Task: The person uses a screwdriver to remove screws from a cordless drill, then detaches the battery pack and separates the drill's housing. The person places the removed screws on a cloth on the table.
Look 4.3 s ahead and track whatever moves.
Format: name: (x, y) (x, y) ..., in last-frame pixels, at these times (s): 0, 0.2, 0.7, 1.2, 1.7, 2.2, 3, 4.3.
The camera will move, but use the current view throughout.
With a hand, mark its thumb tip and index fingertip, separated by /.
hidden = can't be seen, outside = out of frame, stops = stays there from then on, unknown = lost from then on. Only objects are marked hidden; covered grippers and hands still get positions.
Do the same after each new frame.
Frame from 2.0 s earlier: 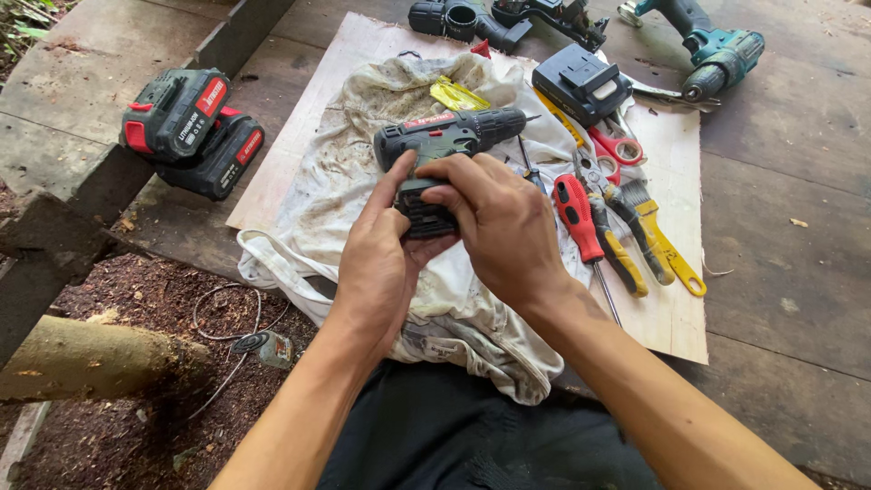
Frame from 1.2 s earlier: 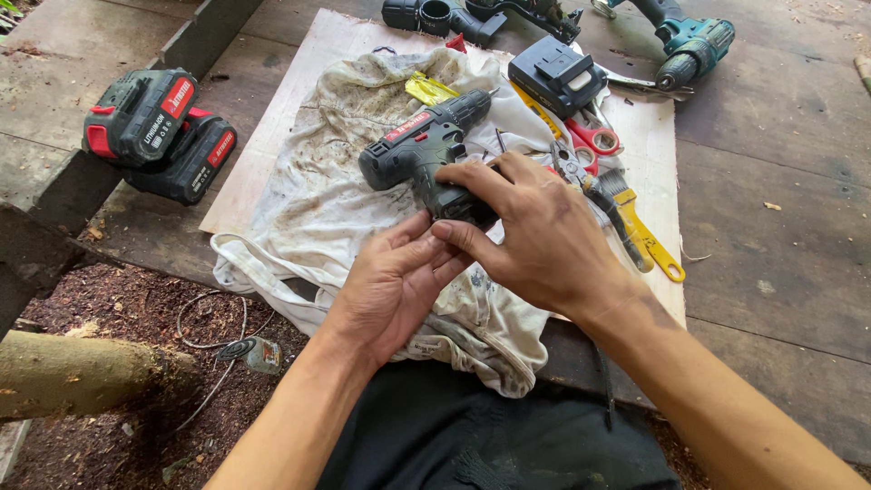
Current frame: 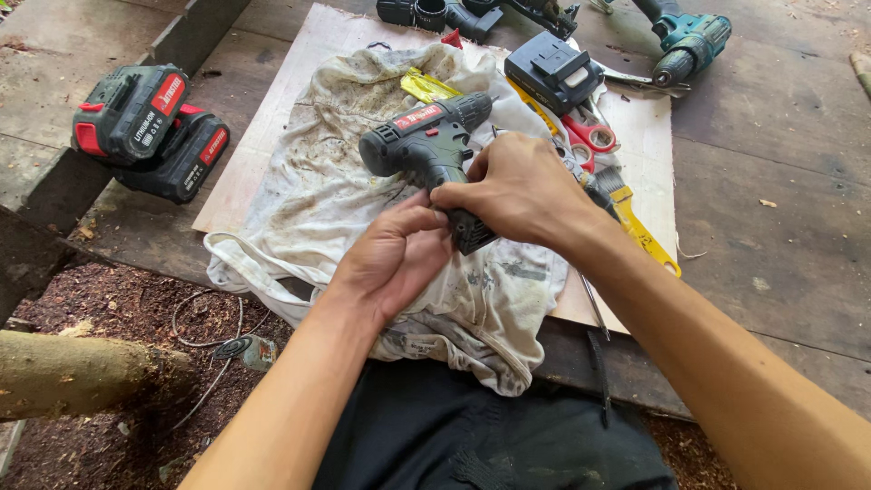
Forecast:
grey drill housing half with red label: (430, 140) (426, 143) (434, 149) (439, 152) (439, 153) (441, 152) (445, 143) (452, 145)
left hand: (445, 212)/(463, 182) (433, 204)/(452, 177) (447, 222)/(457, 191) (457, 234)/(468, 197) (458, 233)/(467, 200) (433, 194)/(449, 191) (397, 188)/(415, 193) (398, 179)/(398, 150)
right hand: (439, 195)/(473, 200) (454, 154)/(479, 164) (445, 226)/(497, 182) (461, 248)/(506, 213) (468, 235)/(504, 222) (464, 225)/(506, 200) (473, 197)/(498, 189) (448, 207)/(499, 187)

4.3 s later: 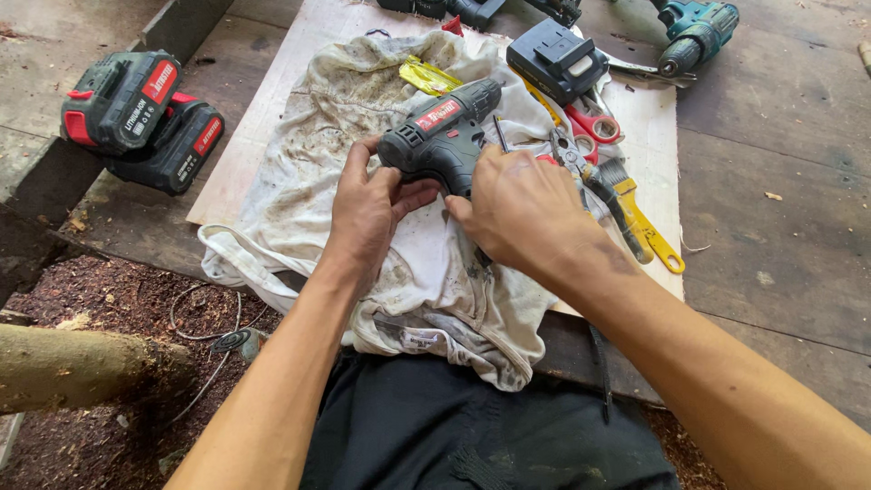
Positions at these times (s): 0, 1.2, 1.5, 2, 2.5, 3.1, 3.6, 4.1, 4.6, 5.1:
dark grey cordless drill: (441, 136) (466, 126) (470, 124) (453, 134) (451, 132) (449, 134) (449, 127) (394, 131) (384, 123) (389, 129)
grey drill housing half with red label: (450, 136) (478, 135) (481, 133) (462, 134) (461, 132) (460, 133) (465, 127) (423, 131) (422, 112) (428, 115)
left hand: (395, 170)/(396, 141) (406, 154)/(402, 151) (412, 155)/(403, 145) (407, 165)/(403, 143) (407, 160)/(403, 138) (411, 162)/(405, 135) (374, 152)/(400, 145) (356, 133)/(382, 118) (383, 164)/(367, 102) (401, 168)/(375, 109)
right hand: (446, 199)/(498, 179) (425, 178)/(410, 126) (421, 172)/(412, 129) (454, 197)/(510, 192) (460, 176)/(492, 128) (464, 181)/(480, 130) (473, 181)/(496, 128) (458, 176)/(452, 113) (480, 105)/(469, 56) (421, 186)/(447, 92)

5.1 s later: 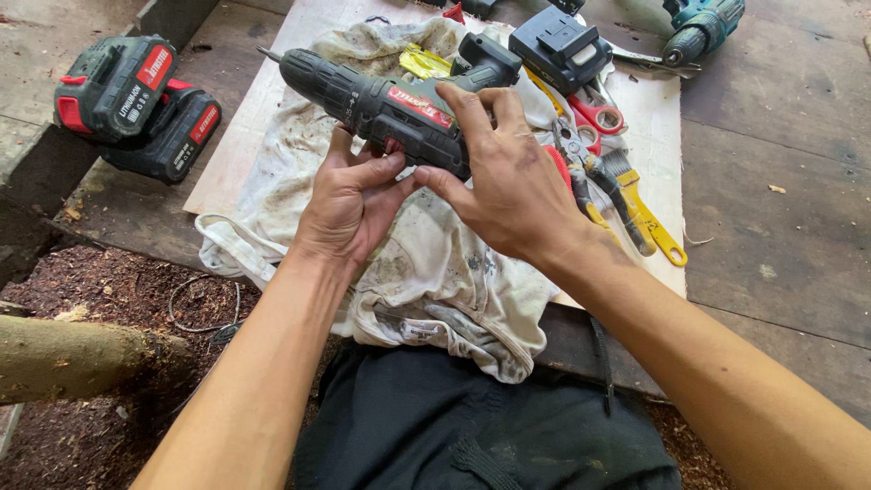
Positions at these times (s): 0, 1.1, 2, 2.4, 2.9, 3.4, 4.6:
dark grey cordless drill: (388, 114) (404, 129) (405, 156) (398, 154) (369, 131) (362, 122) (379, 139)
grey drill housing half with red label: (427, 101) (442, 117) (440, 66) (438, 113) (418, 148) (412, 143) (501, 66)
left hand: (400, 155)/(373, 96) (395, 155)/(419, 140) (390, 179)/(418, 153) (376, 160)/(406, 155) (360, 113)/(385, 130) (350, 91)/(383, 117) (333, 97)/(316, 144)
right hand: (420, 173)/(448, 76) (439, 171)/(454, 98) (442, 86)/(458, 36) (448, 135)/(457, 82) (436, 182)/(438, 120) (462, 160)/(419, 92) (526, 120)/(528, 101)

